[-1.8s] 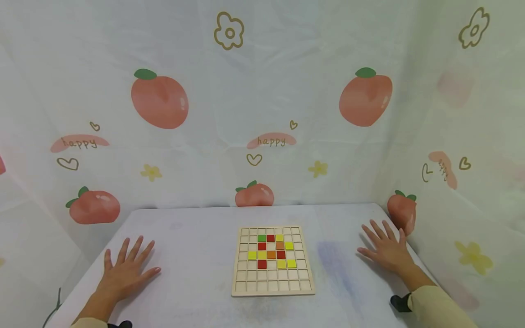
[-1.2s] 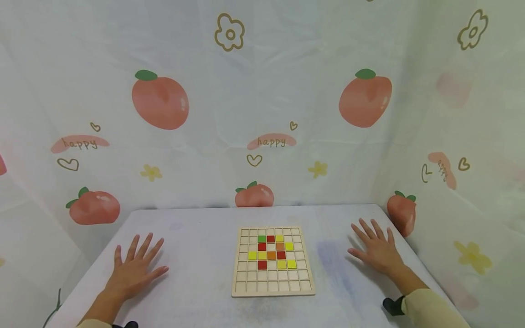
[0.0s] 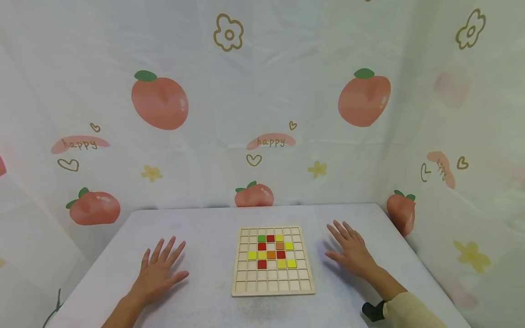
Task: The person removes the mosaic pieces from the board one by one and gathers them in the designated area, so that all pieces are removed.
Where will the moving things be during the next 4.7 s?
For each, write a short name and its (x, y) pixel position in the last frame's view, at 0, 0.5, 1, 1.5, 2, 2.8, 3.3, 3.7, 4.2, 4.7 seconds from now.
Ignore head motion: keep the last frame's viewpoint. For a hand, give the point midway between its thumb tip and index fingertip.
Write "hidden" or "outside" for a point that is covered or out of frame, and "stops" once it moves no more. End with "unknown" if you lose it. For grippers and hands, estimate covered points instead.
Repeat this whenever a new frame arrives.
left hand: (182, 260) (194, 259) (206, 258) (219, 260) (229, 262) (230, 268) (233, 270) (234, 272) stops
right hand: (326, 241) (316, 240) (310, 238) (300, 239) (291, 241) (286, 247) stops

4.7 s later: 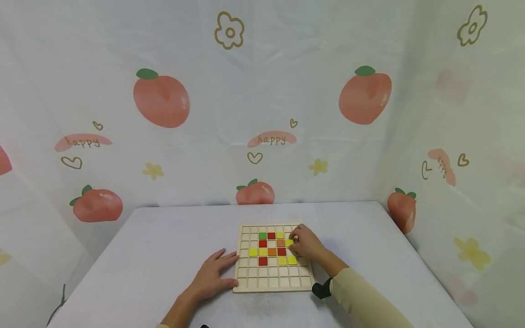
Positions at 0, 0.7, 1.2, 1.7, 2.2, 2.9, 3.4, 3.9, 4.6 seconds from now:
yellow square mosaic tile: (290, 242) (289, 243) (289, 243) (289, 242) (289, 242) (292, 243) (297, 243) (301, 240) (308, 234)
right hand: (286, 246) (286, 247) (287, 246) (286, 246) (284, 245) (289, 244) (294, 244) (299, 241) (307, 235)

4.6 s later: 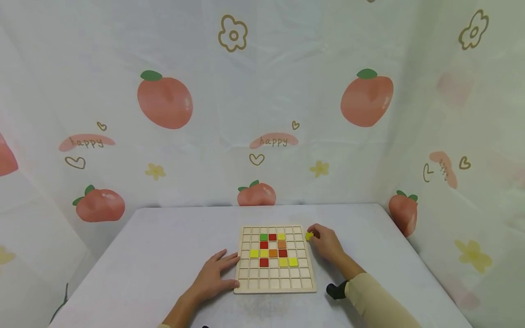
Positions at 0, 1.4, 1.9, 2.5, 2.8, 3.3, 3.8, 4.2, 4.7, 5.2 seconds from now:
right hand: (308, 236) (318, 234) (318, 232) (313, 228) (308, 231) (302, 238) (300, 246) (296, 253) (292, 264) (291, 266)

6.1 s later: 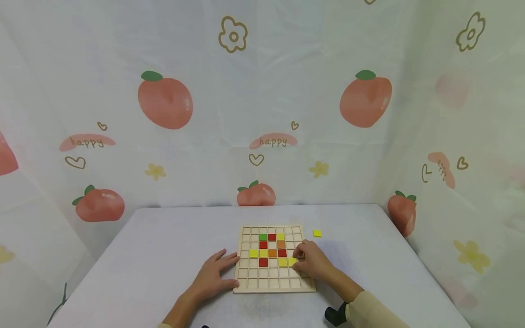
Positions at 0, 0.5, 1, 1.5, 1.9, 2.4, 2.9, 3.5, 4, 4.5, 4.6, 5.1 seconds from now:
yellow square mosaic tile: (292, 261) (292, 262) (293, 261) (293, 260) (293, 257) (296, 251) (301, 245) (306, 239) (316, 236) (323, 234) stops
right hand: (290, 265) (291, 266) (289, 265) (289, 265) (289, 263) (294, 254) (298, 247) (304, 241) (314, 239) (321, 236) (322, 236) (326, 235)

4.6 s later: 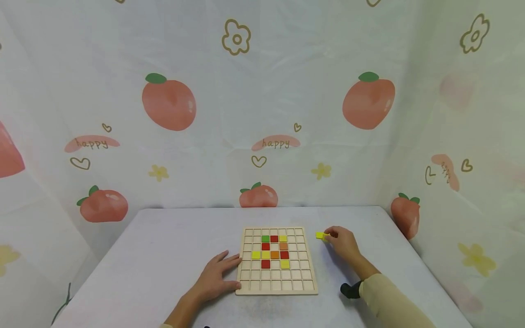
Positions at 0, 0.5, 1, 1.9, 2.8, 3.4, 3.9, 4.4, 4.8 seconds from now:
right hand: (325, 238) (329, 237) (329, 237) (327, 230) (309, 227) (299, 227) (289, 232) (282, 239) (280, 241)

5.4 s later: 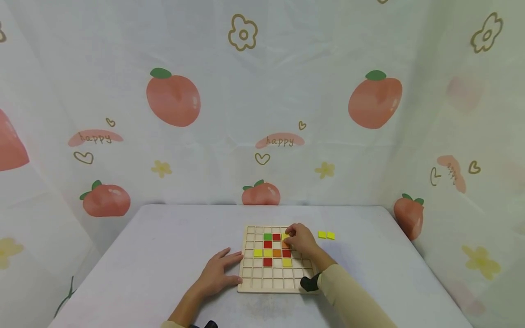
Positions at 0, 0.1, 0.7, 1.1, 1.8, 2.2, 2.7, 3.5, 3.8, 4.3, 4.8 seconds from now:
yellow square mosaic tile: (285, 237) (285, 236) (285, 236) (286, 235) (297, 234) (308, 234) (323, 233) (339, 235) stops
right hand: (282, 239) (283, 239) (282, 237) (284, 237) (295, 236) (306, 235) (322, 235) (338, 236) stops

